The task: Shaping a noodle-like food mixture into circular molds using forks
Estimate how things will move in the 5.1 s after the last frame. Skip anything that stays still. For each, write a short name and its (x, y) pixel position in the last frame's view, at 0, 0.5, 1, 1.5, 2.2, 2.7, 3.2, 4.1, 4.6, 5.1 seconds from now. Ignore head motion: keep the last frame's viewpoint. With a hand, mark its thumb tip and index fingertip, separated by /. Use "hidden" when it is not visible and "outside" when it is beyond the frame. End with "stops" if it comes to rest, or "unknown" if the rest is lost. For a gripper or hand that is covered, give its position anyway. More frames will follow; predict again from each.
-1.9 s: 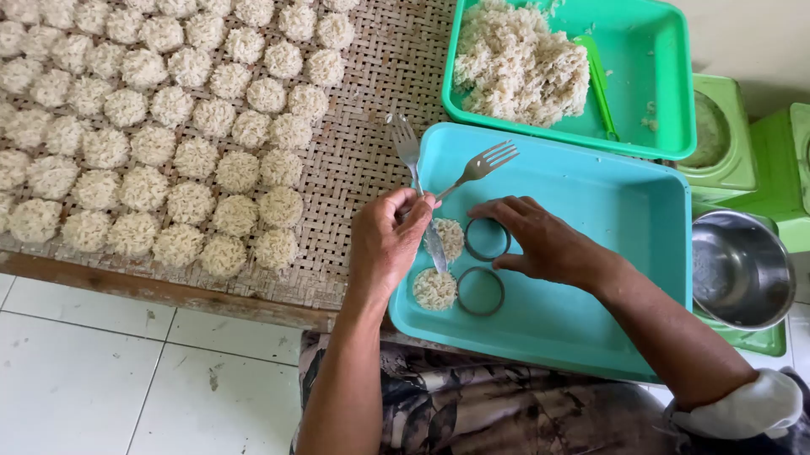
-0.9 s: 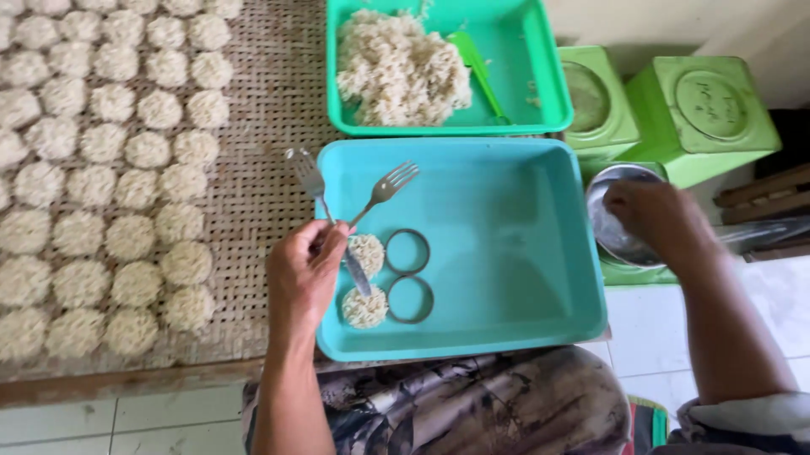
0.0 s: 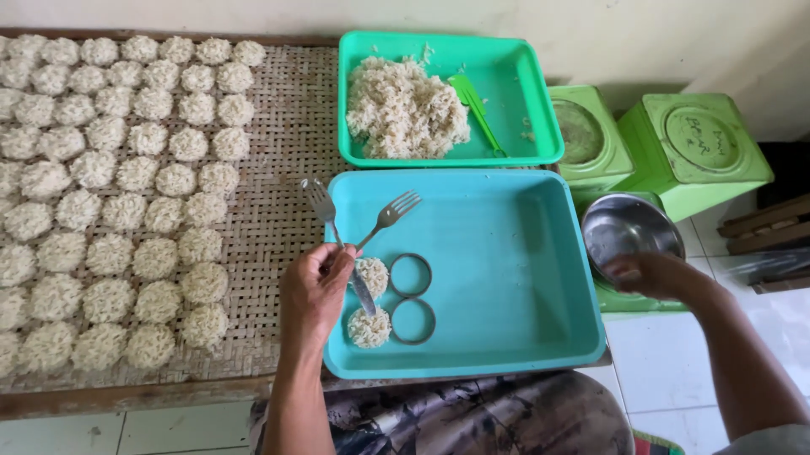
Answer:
clump of white noodle-like mixture: hidden hidden (461, 94) (474, 95) (419, 319) (406, 317) (405, 323) (408, 316) stops
clump of white noodle-like mixture: hidden hidden hidden hidden hidden hidden hidden (456, 120) (475, 112) (474, 114)
left hand: (353, 251)/(358, 260) (349, 251)/(353, 262) (348, 249)/(345, 252) (351, 255)/(350, 261) (329, 250)/(341, 255) (328, 256)/(339, 261) (334, 259)/(342, 263) (345, 253)/(341, 255) stops
right hand: (619, 289)/(606, 269) (464, 98)/(460, 77) (459, 98)/(468, 91) (485, 93)/(486, 90) (439, 311)/(405, 313) (414, 308)/(392, 306) (415, 307)/(393, 313) (453, 124)/(471, 118) (475, 102)/(480, 100) (472, 124)/(473, 102)

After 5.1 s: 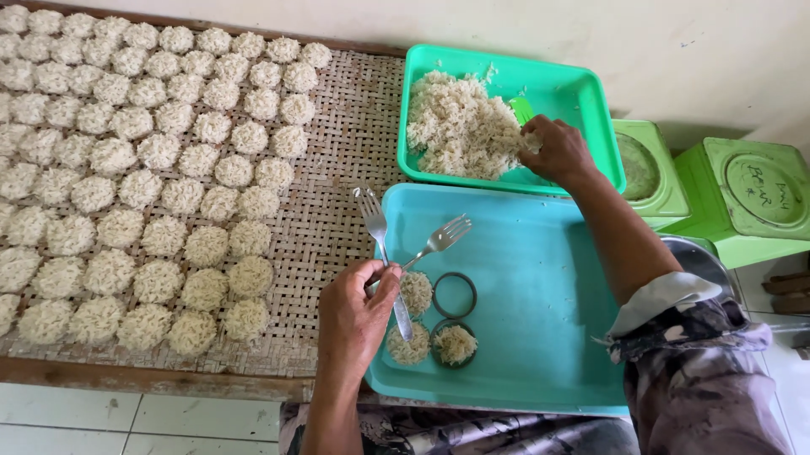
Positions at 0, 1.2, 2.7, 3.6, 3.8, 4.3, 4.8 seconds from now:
shiny metal fork: (386, 262) (374, 269) (431, 255) (526, 290) (523, 292) (530, 296) (506, 307)
darker metal fork: (418, 257) (405, 264) (433, 260) (419, 321) (416, 323) (417, 319) (419, 325)
clump of white noodle-like mixture: (525, 144) (460, 302) (450, 290) stops
left hand: (399, 275)/(391, 276) (379, 278)/(383, 283) (413, 289)/(414, 280) (394, 335)/(394, 328) (394, 335)/(393, 328) (401, 327)/(400, 322) (401, 333)/(401, 328)
right hand: (525, 155)/(529, 133) (483, 297)/(449, 295) (490, 268)/(482, 271) (553, 280)/(540, 281) (541, 283)/(533, 283) (558, 289)/(543, 288) (514, 302)/(509, 304)

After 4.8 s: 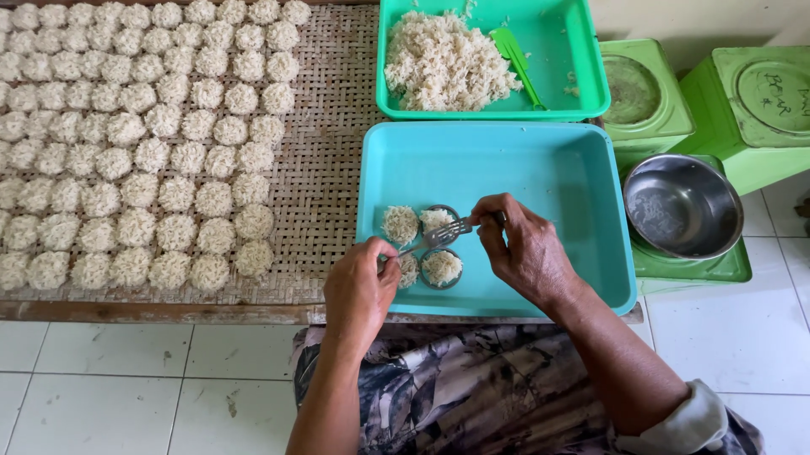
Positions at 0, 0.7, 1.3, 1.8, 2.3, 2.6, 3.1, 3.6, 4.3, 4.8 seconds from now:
shiny metal fork: (477, 221) (480, 203) (488, 210) (484, 203) (488, 206) (489, 211) (485, 208) (483, 212) (477, 217) (504, 222)
darker metal fork: (408, 252) (409, 252) (409, 237) (385, 244) (401, 248) (397, 246) (398, 246) (405, 240) (406, 243) (404, 264)
left hand: (391, 259)/(392, 256) (391, 262)/(391, 259) (396, 251)/(395, 248) (366, 255)/(366, 250) (384, 258)/(385, 255) (381, 257)/(381, 254) (379, 256)/(381, 255) (391, 253)/(389, 249) (391, 252)/(389, 254) (387, 279)/(382, 277)
right hand: (486, 217)/(478, 217) (497, 200)/(485, 199) (508, 208)/(494, 207) (507, 195)/(492, 195) (517, 198)/(502, 199) (514, 201)/(499, 200) (511, 199)/(495, 198) (504, 206)/(491, 208) (498, 215)/(482, 212) (525, 227)/(516, 217)

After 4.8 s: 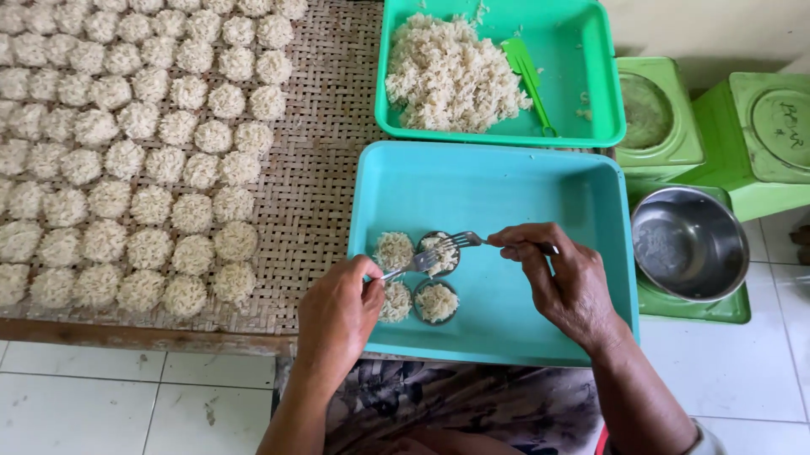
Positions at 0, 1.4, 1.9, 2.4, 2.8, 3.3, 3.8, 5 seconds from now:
shiny metal fork: (499, 243) (491, 234) (491, 238) (489, 240) (493, 241) (492, 237) (488, 232) (485, 233)
darker metal fork: (395, 273) (395, 248) (387, 252) (384, 254) (396, 245) (385, 250) (384, 251) (367, 250)
left hand: (376, 287)/(372, 286) (379, 257)/(378, 257) (369, 261)/(370, 261) (371, 266)/(369, 262) (384, 256)/(382, 253) (373, 261)/(372, 257) (374, 260)/(373, 258) (356, 257)/(355, 256)
right hand: (521, 249)/(511, 239) (533, 245)/(513, 246) (522, 242)/(506, 246) (520, 245)/(503, 247) (529, 246)/(512, 249) (527, 239)/(512, 246) (522, 233)/(503, 240) (522, 235)/(504, 243)

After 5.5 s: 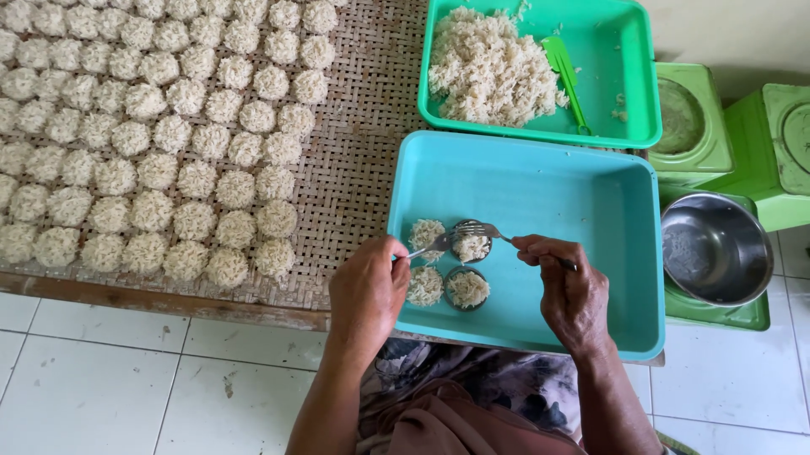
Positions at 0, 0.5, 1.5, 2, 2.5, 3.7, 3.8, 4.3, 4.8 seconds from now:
shiny metal fork: (518, 245) (533, 245) (522, 246) (512, 248) (523, 248) (519, 256) (533, 255) (534, 255) (549, 289)
darker metal fork: (415, 253) (413, 255) (416, 257) (420, 260) (415, 265) (418, 268) (421, 268) (424, 269) (423, 306)
left hand: (403, 259)/(403, 259) (397, 266)/(397, 262) (403, 266)/(401, 262) (406, 268)/(404, 266) (402, 274)/(400, 272) (408, 273)/(406, 274) (409, 278)/(407, 276) (412, 278)/(409, 274) (408, 321)/(402, 316)
right hand: (548, 247)/(531, 250) (574, 246)/(553, 252) (553, 247)/(533, 249) (538, 247)/(525, 249) (559, 248)/(544, 252) (552, 256)/(537, 259) (570, 254)/(552, 259) (569, 256)/(552, 262) (582, 292)/(577, 286)

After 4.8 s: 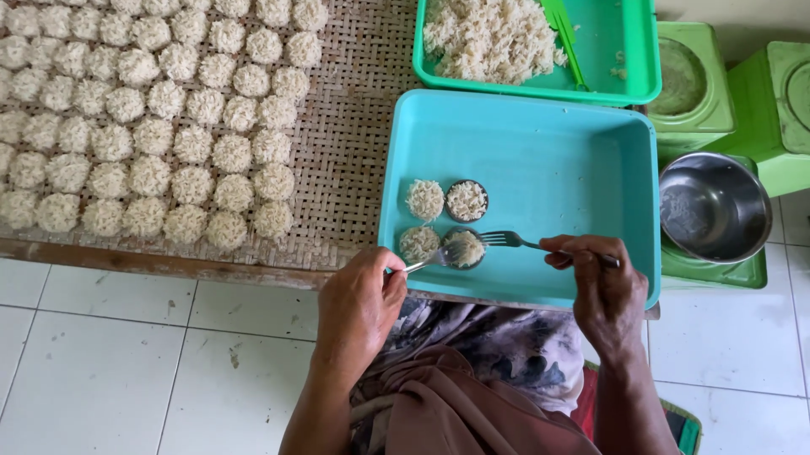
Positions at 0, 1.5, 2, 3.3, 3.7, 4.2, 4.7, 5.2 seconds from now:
shiny metal fork: (543, 248) (534, 250) (531, 249) (538, 255) (529, 260) (527, 251) stops
right hand: (576, 249)/(571, 244) (569, 249)/(552, 252) (565, 248)/(549, 252) (569, 253)/(553, 257) (564, 257)/(548, 262) (557, 249)/(542, 253) (546, 248)/(529, 250) (553, 250)/(535, 254)

